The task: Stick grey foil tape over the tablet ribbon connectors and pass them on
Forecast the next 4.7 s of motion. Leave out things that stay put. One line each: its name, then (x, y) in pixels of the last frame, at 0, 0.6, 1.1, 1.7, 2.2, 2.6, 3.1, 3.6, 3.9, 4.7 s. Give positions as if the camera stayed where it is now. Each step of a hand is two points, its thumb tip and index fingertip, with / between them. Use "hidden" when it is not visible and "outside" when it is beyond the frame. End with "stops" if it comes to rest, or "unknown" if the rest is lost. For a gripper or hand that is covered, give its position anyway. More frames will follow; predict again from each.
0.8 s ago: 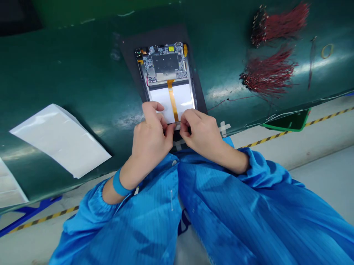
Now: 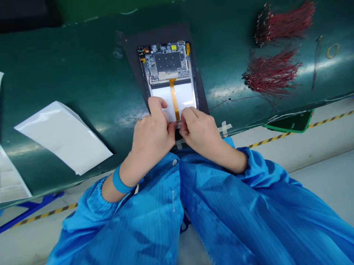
black foam pad: (166, 79) (166, 79) (166, 79) (166, 79) (166, 79) (166, 79) (166, 79) (166, 79) (166, 79) (172, 86)
left hand: (169, 126)/(167, 106) (164, 139)/(173, 126) (165, 141)/(172, 131) (136, 51)/(135, 52) (140, 46)/(136, 54) (141, 44)/(136, 56) (134, 53)/(135, 52) (56, 45)/(51, 42) (63, 65)/(64, 68) (160, 132)/(150, 103)
right hand: (187, 122)/(180, 123) (187, 133)/(178, 123) (194, 133)/(184, 125) (196, 133)/(186, 125) (196, 133)/(186, 125) (197, 133)/(187, 125) (197, 133)/(186, 125) (198, 133)/(186, 126) (198, 134)/(187, 127) (198, 113)/(201, 94)

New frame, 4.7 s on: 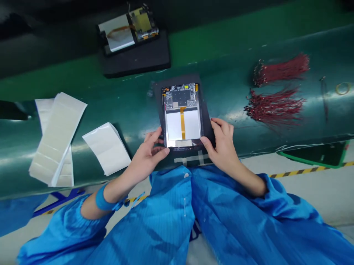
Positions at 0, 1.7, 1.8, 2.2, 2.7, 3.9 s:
open tablet with orange ribbon: (182, 116) outside stops
black foam pad: (183, 115) (265, 4) stops
open tablet with orange ribbon: (128, 30) (152, 71) (169, 119) (178, 130) stops
black foam pad: (135, 49) (176, 69) (186, 118) (188, 130) stops
grey foil tape strip: (183, 143) (253, 16) (253, 16) (253, 16) (253, 16) hidden
thin red and black wire: hidden hidden hidden hidden (238, 118) (191, 155)
left hand: (170, 150)/(166, 126) (160, 109)/(148, 103) (173, 151)/(164, 140) (163, 154)/(153, 152) (175, 144)/(175, 135) (177, 160)/(179, 157)
right hand: (201, 137)/(206, 122) (187, 52)/(196, 11) (201, 105)/(207, 68) (217, 124)/(212, 110) (234, 126)/(231, 131) (201, 154)/(201, 157)

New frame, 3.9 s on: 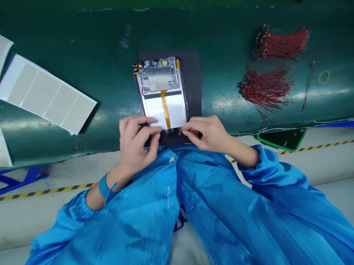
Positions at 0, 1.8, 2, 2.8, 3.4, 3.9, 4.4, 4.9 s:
sheet of grey foil tape strips: (47, 94) (47, 94) (54, 103) (41, 144) (66, 143) (75, 132) (42, 116) (42, 116)
grey foil tape strip: hidden hidden hidden (31, 120) (49, 118) (43, 105) (167, 135) (165, 134)
left hand: (158, 137)/(161, 133) (41, 92)/outside (33, 88)/outside (11, 126)/(11, 128) (30, 123)/(24, 127) (24, 100)/(20, 100) (136, 154)/(138, 148) (151, 146)/(159, 139)
right hand: (186, 132)/(186, 135) (142, 106)/(138, 110) (73, 86)/(65, 87) (9, 108)/(34, 112) (59, 109)/(61, 113) (47, 98)/(60, 105) (173, 133)/(175, 136) (171, 132)/(172, 135)

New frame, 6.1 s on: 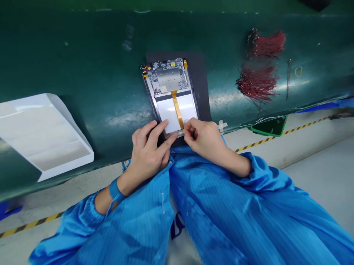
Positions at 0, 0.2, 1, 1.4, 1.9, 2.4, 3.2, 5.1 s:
left hand: (167, 144)/(177, 134) (167, 145)/(177, 134) (136, 75)/(138, 75) (142, 69)/(140, 74) (141, 65)/(133, 71) (135, 71)/(131, 72) (65, 59)/(66, 61) unknown
right hand: (187, 132)/(186, 134) (186, 131)/(186, 132) (199, 131)/(193, 126) (200, 133)/(194, 127) (199, 133)/(194, 128) (200, 133)/(195, 127) (199, 133)/(195, 127) (210, 51)/(207, 28)

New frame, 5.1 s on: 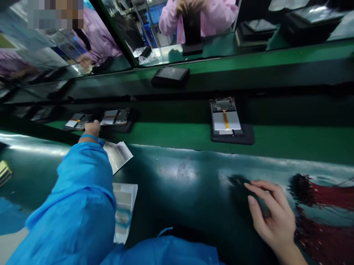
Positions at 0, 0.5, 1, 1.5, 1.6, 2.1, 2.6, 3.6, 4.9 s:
open tablet with orange ribbon: (116, 116) (130, 112) (152, 143) (193, 201) (199, 209) (206, 220) stops
black foam pad: (117, 122) (131, 117) (154, 148) (197, 205) (203, 210) (208, 218) stops
thin red and black wire: hidden hidden hidden hidden (311, 242) (307, 248) (283, 254) outside hidden
right hand: (250, 198)/(245, 186) (248, 203)/(243, 193) (262, 214)/(249, 206) (338, 261)/(326, 253) (319, 248)/(312, 240) (313, 250)/(309, 250) (290, 259)/(284, 237) outside outside

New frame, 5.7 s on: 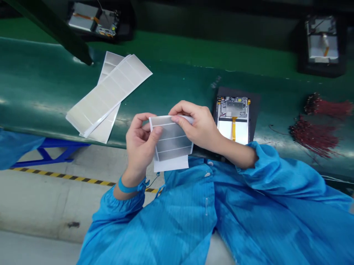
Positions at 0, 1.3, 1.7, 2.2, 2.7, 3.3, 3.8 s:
sheet of grey foil tape strips: (171, 141) (153, 121) stops
grey foil tape strip: (169, 121) (242, 143) (230, 147) stops
right hand: (171, 117)/(171, 120) (246, 141)/(248, 145) (234, 146)/(234, 150) (235, 146)/(234, 150) (234, 147)/(234, 150) (238, 159)/(235, 147) (242, 153)/(251, 138)

